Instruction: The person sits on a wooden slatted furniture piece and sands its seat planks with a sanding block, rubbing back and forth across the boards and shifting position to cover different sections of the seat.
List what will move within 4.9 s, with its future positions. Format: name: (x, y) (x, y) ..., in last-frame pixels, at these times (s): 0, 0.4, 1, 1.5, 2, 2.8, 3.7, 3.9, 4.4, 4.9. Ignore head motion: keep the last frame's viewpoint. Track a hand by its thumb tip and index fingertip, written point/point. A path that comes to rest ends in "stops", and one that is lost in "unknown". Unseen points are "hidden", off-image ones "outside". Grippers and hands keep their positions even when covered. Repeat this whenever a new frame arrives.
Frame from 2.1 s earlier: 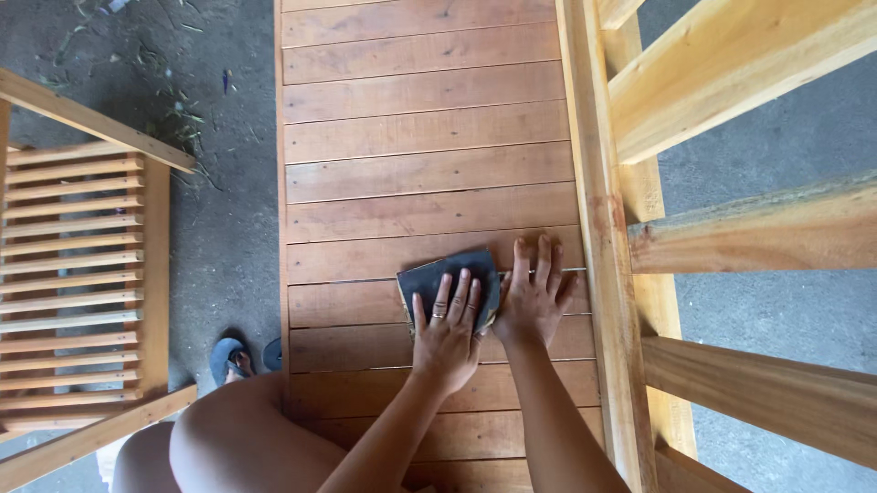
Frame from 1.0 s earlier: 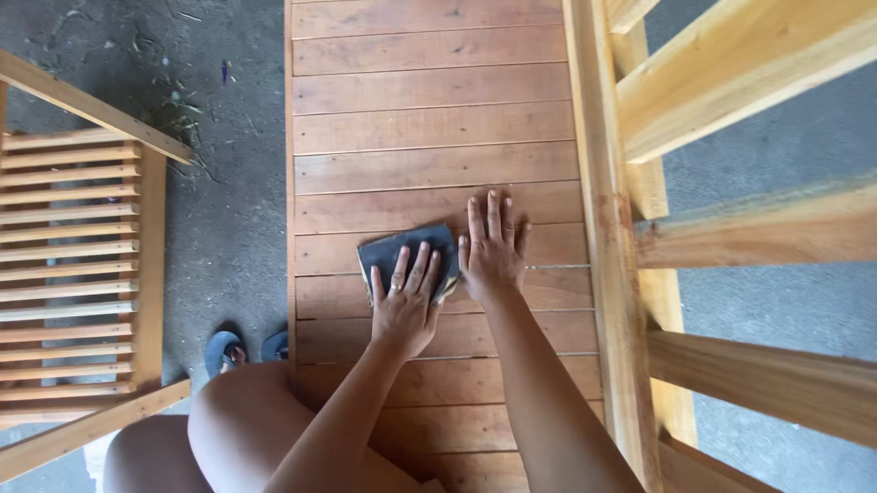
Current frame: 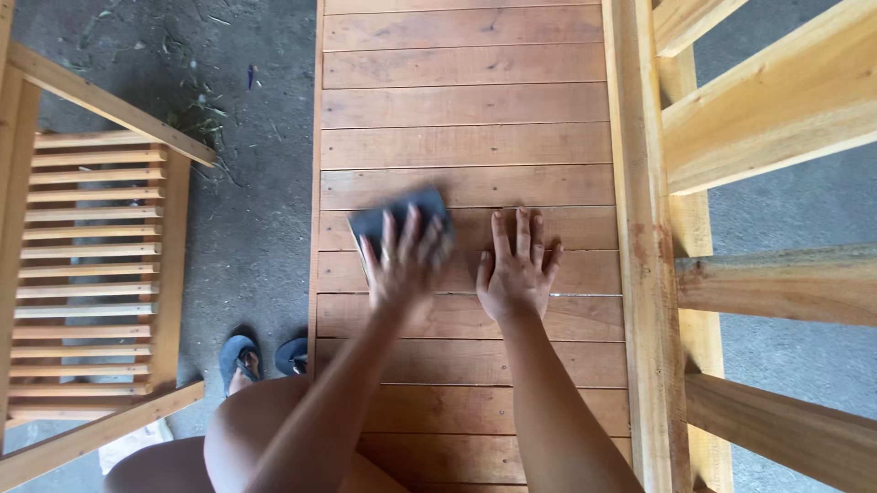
black sandpaper sanding block: (400, 231) (379, 166) (412, 205) (457, 162) (519, 248) (486, 311) (444, 479) (446, 474) outside outside
left hand: (441, 262)/(438, 222) (418, 188)/(421, 154) (442, 241)/(450, 210) (478, 203)/(493, 174) (509, 294)/(536, 283) (442, 328)/(474, 349) (404, 450)/outside (405, 441)/outside (392, 487)/outside outside
right hand: (486, 255)/(498, 211) (488, 255)/(500, 211) (505, 257)/(529, 217) (516, 300)/(551, 263) (467, 320)/(503, 298) outside (389, 466)/outside (387, 463)/outside (374, 476)/outside (317, 436)/outside

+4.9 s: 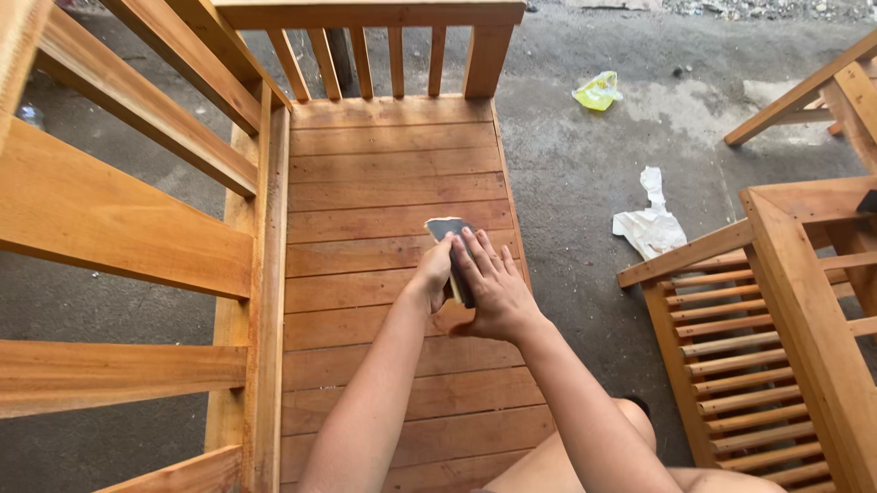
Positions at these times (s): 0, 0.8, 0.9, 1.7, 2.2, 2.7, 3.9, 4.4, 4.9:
black sandpaper sanding block: (455, 257) (497, 251) (496, 205) (500, 219) (496, 206) (496, 259) (508, 222) (506, 224) (481, 274)
left hand: (448, 232)/(473, 240) (416, 259)/(396, 225) stops
right hand: (456, 328)/(460, 236) (467, 269)/(478, 232) (466, 224)/(479, 191) (472, 240)/(482, 207) (468, 227)/(477, 195) (473, 285)/(476, 249) (489, 235)/(495, 208) (483, 234)/(491, 209) (478, 310)/(479, 271)

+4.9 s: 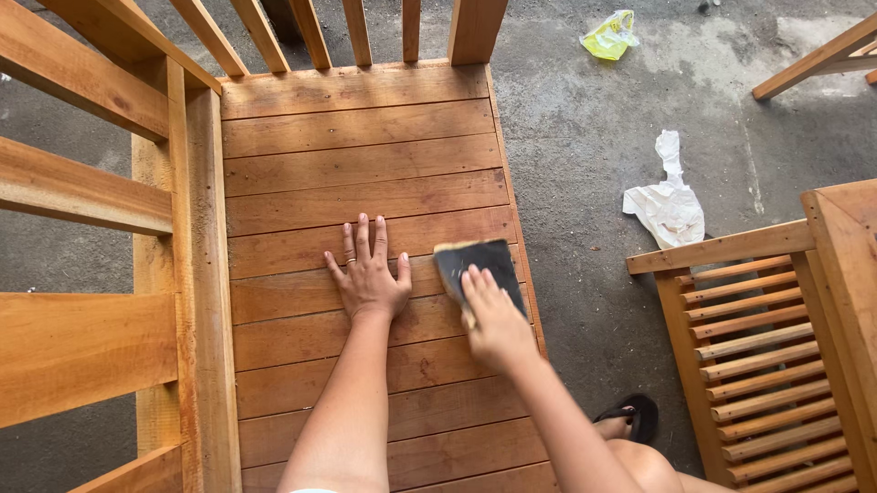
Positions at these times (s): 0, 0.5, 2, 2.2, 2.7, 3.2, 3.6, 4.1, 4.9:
black sandpaper sanding block: (480, 278) (518, 279) (486, 260) (487, 300) (505, 296) (477, 272) (439, 313) (519, 293) (390, 286)
left hand: (403, 257)/(377, 217) (403, 255)/(377, 215) (399, 263)/(372, 222) (399, 262)/(374, 221) (399, 259)/(373, 218) (351, 278)/(338, 247) (319, 338)/(303, 305) (319, 338)/(300, 306) (317, 328)/(296, 297)
right hand: (477, 321)/(477, 273) (540, 300)/(555, 286) (451, 289)/(460, 247) (453, 333)/(461, 289) (469, 334)/(485, 289) (501, 303)/(486, 270) (408, 347)/(404, 298) (481, 315)/(478, 279) (373, 333)/(356, 295)

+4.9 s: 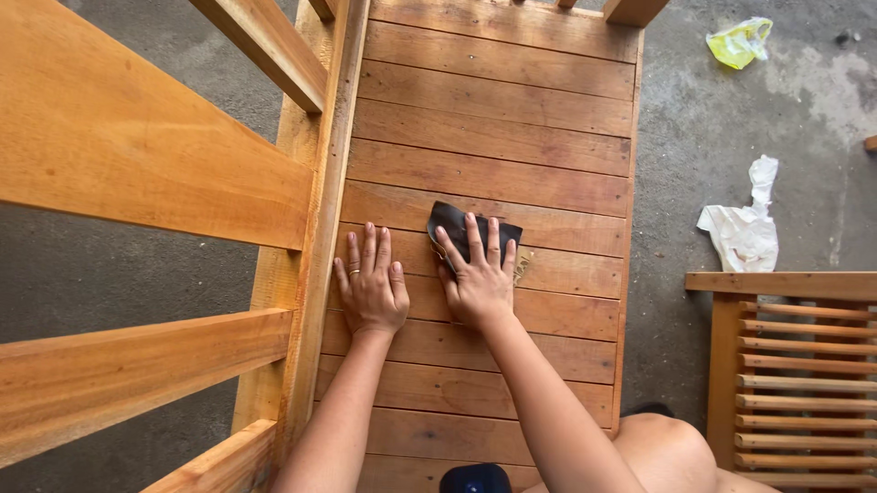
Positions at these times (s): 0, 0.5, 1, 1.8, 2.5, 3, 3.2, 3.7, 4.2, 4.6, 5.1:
black sandpaper sanding block: (476, 241) (473, 273) (484, 320) (466, 269) (606, 287) (586, 285) (455, 270) (449, 269) (666, 293) (497, 279) (395, 237)
left hand: (396, 262)/(382, 227) (402, 258)/(385, 223) (401, 259)/(386, 223) (391, 261)/(383, 227) (397, 262)/(381, 229) (394, 264)/(378, 230) (391, 264)/(376, 228) (388, 270)/(373, 229) (394, 256)/(372, 216) (463, 277)/(482, 244) (384, 265)/(384, 232)
right hand: (446, 282)/(441, 241) (449, 321)/(439, 270) (460, 342)/(442, 292) (452, 300)/(436, 263) (562, 288)/(585, 253) (536, 292)/(553, 254) (426, 302)/(430, 259) (415, 303)/(425, 255) (664, 286)/(649, 282) (537, 245)/(512, 252) (465, 246)/(475, 227)

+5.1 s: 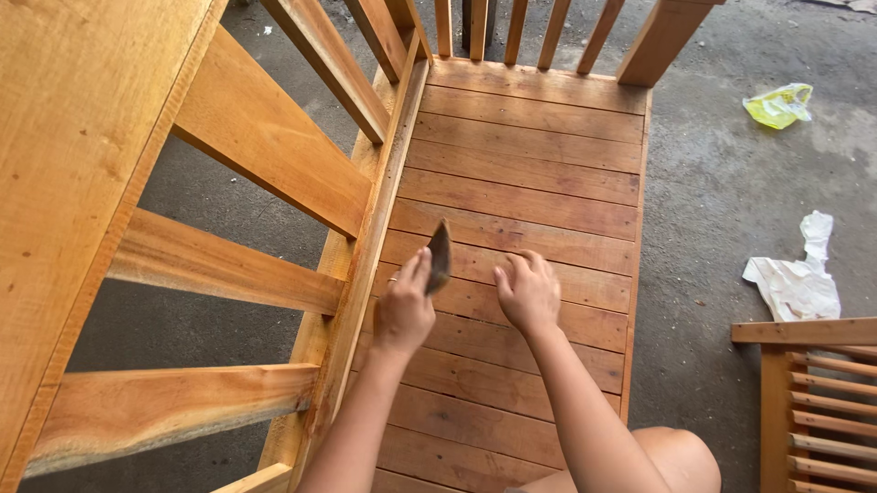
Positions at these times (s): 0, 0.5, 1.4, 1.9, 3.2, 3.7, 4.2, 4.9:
black sandpaper sanding block: (437, 260) (424, 249) (424, 231) (429, 195) (417, 261) (412, 290) (430, 283) (560, 293)
left hand: (425, 284)/(428, 255) (439, 279)/(427, 228) (443, 251)/(430, 214) (448, 210)/(432, 176) (427, 297)/(417, 249) (425, 310)/(413, 269) (438, 307)/(430, 263) (543, 322)/(562, 277)
right hand: (498, 275)/(509, 260) (493, 286)/(520, 259) (500, 290)/(523, 263) (497, 291)/(521, 264) (495, 291)/(519, 264) (492, 291)/(517, 264) (489, 290)/(514, 263) (600, 343)/(635, 311)

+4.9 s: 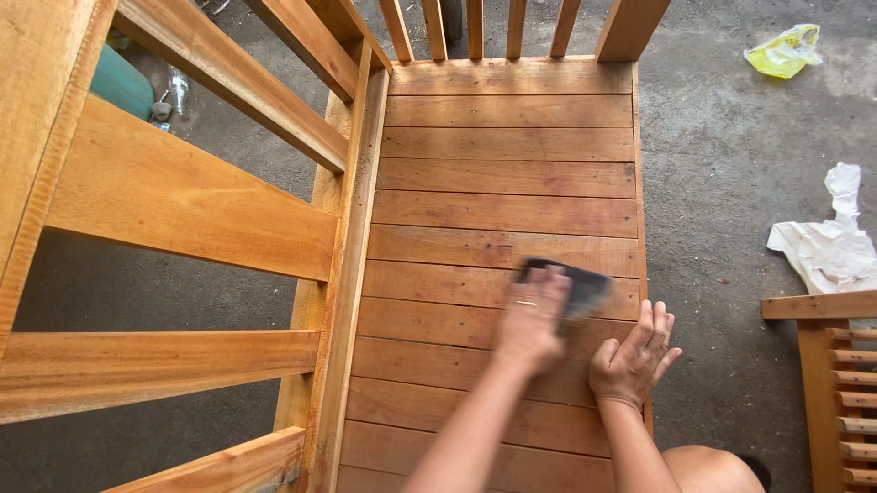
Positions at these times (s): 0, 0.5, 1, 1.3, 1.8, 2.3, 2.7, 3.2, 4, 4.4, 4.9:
black sandpaper sanding block: (563, 290) (588, 307) (512, 302) (453, 287) (578, 309) (545, 297) (391, 259) (467, 244) (395, 224) (576, 260) (606, 264)
left hand: (549, 324)/(563, 274) (578, 339)/(583, 288) (520, 336)/(514, 283) (472, 308)/(453, 271) (566, 346)/(574, 293) (547, 331)/(545, 279) (416, 274)/(389, 241) (490, 270)/(474, 231) (422, 237)/(394, 208) (565, 303)/(579, 244) (604, 295)/(606, 241)
right hand: (614, 340)/(648, 300) (613, 320)/(646, 298) (606, 331)/(637, 299) (601, 331)/(642, 296) (608, 335)/(643, 300) (603, 338)/(640, 300) (596, 335)/(631, 297) (601, 337)/(639, 300) (590, 341)/(629, 302) (603, 346)/(640, 306) (599, 342)/(637, 302)

